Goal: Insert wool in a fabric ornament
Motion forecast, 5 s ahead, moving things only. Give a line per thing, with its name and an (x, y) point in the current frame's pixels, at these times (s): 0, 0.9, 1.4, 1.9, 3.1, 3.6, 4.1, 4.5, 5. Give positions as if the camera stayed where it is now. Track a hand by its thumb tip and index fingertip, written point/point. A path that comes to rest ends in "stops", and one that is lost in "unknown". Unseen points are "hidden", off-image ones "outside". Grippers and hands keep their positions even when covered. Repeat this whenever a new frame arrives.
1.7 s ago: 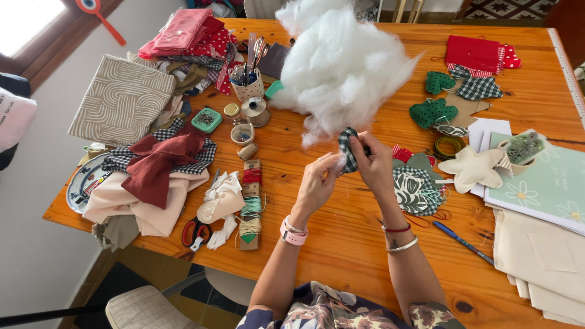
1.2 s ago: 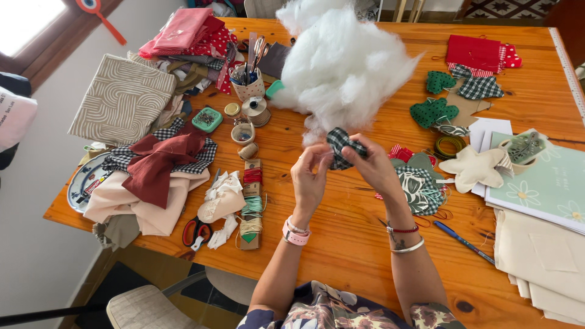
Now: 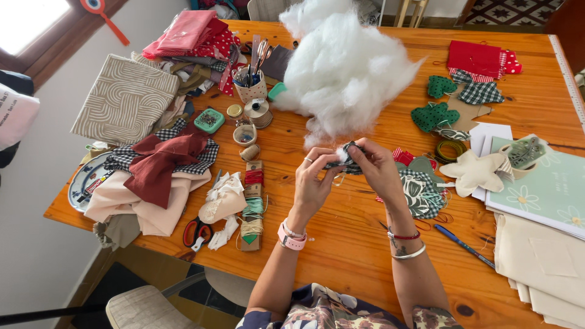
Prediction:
green gingham fabric heart: (347, 162) (359, 160) (355, 168) (362, 169) (301, 140) (342, 134) (355, 164) (343, 168) (339, 174)
small white wool tuft: hidden hidden hidden hidden hidden hidden (387, 128) (334, 130) (339, 137)
left hand: (344, 164)/(340, 160) (361, 169)/(351, 170) (363, 181)/(346, 156) (369, 182)/(355, 160) (288, 142)/(299, 137) (334, 124)/(338, 130) (351, 164)/(349, 163) (339, 158)/(342, 156) (336, 151)/(336, 152)
right hand: (350, 149)/(346, 152) (357, 142)/(355, 151) (354, 148)/(354, 153) (358, 143)/(358, 150) (326, 135)/(326, 122) (331, 154)/(330, 157) (392, 130)/(399, 136) (350, 160)/(343, 141) (342, 165)/(344, 153)

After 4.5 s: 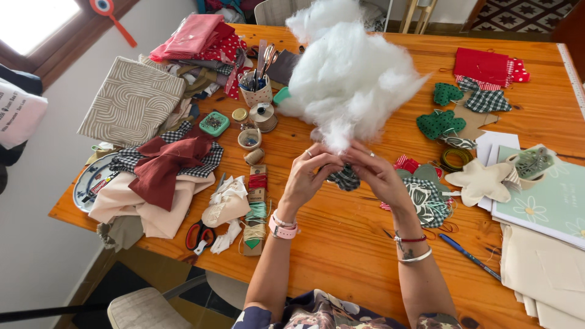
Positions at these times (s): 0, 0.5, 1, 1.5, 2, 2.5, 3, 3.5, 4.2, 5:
green gingham fabric heart: (345, 176) (342, 184) (358, 182) (362, 188) (364, 190) (359, 177) (356, 159) (350, 168) (345, 158) (348, 160)
small white wool tuft: (336, 138) (342, 146) (340, 159) (344, 165) (352, 180) (347, 172) (346, 164) hidden hidden hidden
left hand: (342, 167)/(344, 165) (339, 161)/(339, 161) (354, 178)/(339, 154) (347, 180)/(342, 179) (348, 195)/(352, 190) (357, 178)/(363, 190) (358, 175)/(352, 170) (346, 179)/(346, 180) (343, 172)/(344, 175) (335, 164)/(334, 165)
right hand: (352, 169)/(346, 150) (344, 174)/(347, 162) (351, 166)/(352, 162) (352, 166)/(348, 169) (353, 165)/(358, 165) (354, 158)/(356, 172) (356, 149)/(357, 164) (349, 157)/(348, 165) (349, 151)/(349, 138) (357, 163)/(356, 149)

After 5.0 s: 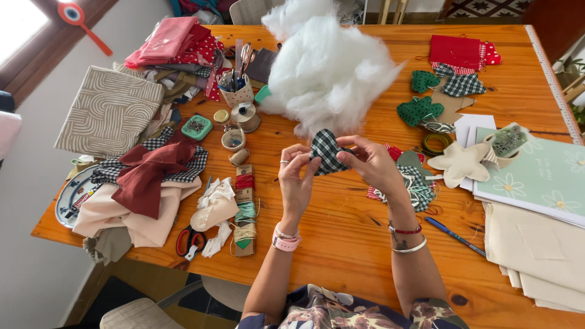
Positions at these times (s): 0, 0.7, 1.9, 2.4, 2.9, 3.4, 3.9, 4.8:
green gingham fabric heart: (328, 153) (325, 152) (414, 142) stops
green leaf-print fabric heart: (413, 186) (413, 186) (393, 168) (332, 168) (320, 154) (325, 172) (331, 175) (318, 164)
left hand: (318, 158)/(317, 159) (332, 163)/(326, 154) (389, 178)/(382, 173) (328, 171)/(320, 151) (323, 163)/(296, 147) (328, 162)/(312, 143) (325, 163)/(328, 158) (302, 156)/(300, 153)
right hand: (339, 155)/(337, 142) (329, 150)/(331, 147) (400, 157)/(406, 140) (331, 168)/(333, 146) (329, 166)/(335, 141) (327, 171)/(328, 152) (326, 172)/(330, 152) (331, 161)/(338, 136)

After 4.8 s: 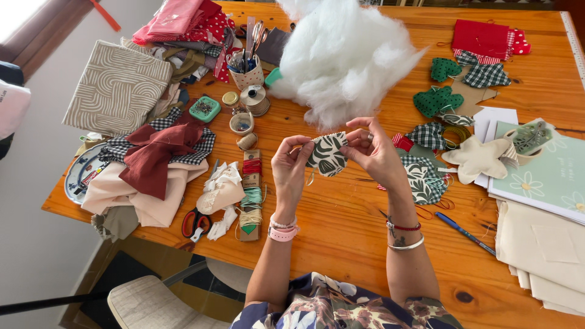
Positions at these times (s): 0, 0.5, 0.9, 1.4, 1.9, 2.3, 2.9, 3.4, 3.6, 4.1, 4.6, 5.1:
green leaf-print fabric heart: (328, 154) (331, 154) (326, 149) (336, 154) (329, 147) (328, 153) (331, 154) (333, 153) (333, 153) (326, 150) (332, 157) (349, 172)
left hand: (311, 144)/(309, 140) (328, 152)/(317, 134) (321, 148)/(311, 135) (327, 147)/(326, 139) (317, 139)/(325, 135) (319, 144)/(322, 139) (320, 145)/(322, 143) (321, 144)/(325, 142) (325, 145)/(326, 142) (324, 145)/(326, 144) (325, 158)/(334, 153) (338, 163)/(335, 163)
right hand: (341, 150)/(350, 124) (347, 143)/(349, 124) (340, 158)/(344, 128) (336, 149)/(336, 141) (329, 140)/(328, 136) (327, 146)/(328, 140) (329, 147)/(329, 142) (329, 145)/(328, 142) (329, 145)/(328, 141) (330, 145)/(330, 143) (336, 150)/(334, 147) (348, 104)/(347, 97)

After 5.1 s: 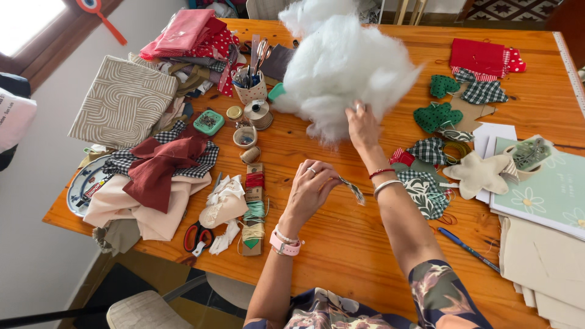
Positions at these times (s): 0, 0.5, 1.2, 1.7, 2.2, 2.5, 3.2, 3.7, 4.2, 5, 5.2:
green leaf-print fabric heart: (350, 188) (358, 141) (355, 177) (331, 189) (354, 179) (351, 182) (360, 182) (361, 181) (351, 180) (358, 173) (359, 173)
fluffy white wool tuft: hidden hidden (341, 142) (342, 155) (350, 154) (347, 154) (345, 159) (349, 165) (345, 161) (342, 167) (345, 170)
left hand: (340, 179)/(337, 179) (355, 132)/(354, 133) (344, 164)/(344, 162) (334, 164)/(335, 164) (342, 174)/(333, 150) (338, 166)/(334, 168) (360, 173)/(349, 175) (361, 174)/(341, 164) (344, 168)/(341, 165) (347, 176)/(315, 157) (359, 180)/(344, 169)
right hand: (348, 120)/(348, 113) (356, 158)/(358, 144) (350, 169)/(351, 131) (339, 169)/(347, 159) (348, 162)/(354, 153) (350, 160)/(360, 152) (355, 154)/(355, 156) (360, 150)/(360, 156) (354, 150)/(354, 156) (362, 144)/(357, 149) (361, 147)/(356, 151)

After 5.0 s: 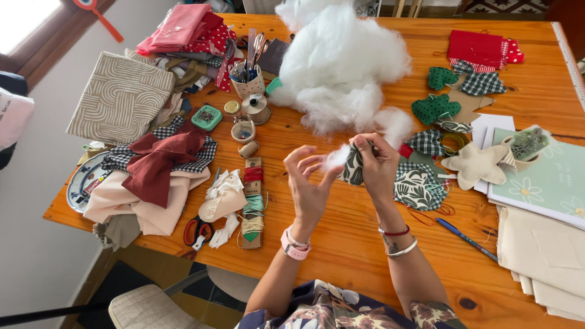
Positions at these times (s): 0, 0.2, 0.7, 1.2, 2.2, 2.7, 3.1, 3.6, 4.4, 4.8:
green leaf-print fabric heart: (354, 164) (354, 164) (347, 167) (350, 169) (354, 162) (354, 173) (347, 179) (347, 179) (346, 171) (347, 173)
fluffy white wool tuft: (337, 158) (340, 162) (333, 169) (342, 171) (339, 152) (345, 165) hidden hidden hidden hidden
left hand: (342, 167)/(310, 149) (354, 171)/(340, 161) (356, 185)/(349, 178) (354, 181)/(352, 179) (349, 170)/(324, 150) (349, 173)/(349, 170) (352, 195)/(333, 188) (361, 196)/(343, 196) (339, 174)/(336, 185) (331, 163)/(333, 167)
right hand: (357, 135)/(353, 141) (356, 138)/(351, 142) (342, 144)/(340, 149) (341, 146)/(341, 152) (357, 137)/(354, 140) (346, 146)/(346, 150) (334, 157)/(334, 161) (334, 156)/(340, 164) (338, 150)/(341, 157) (336, 172)/(339, 156)

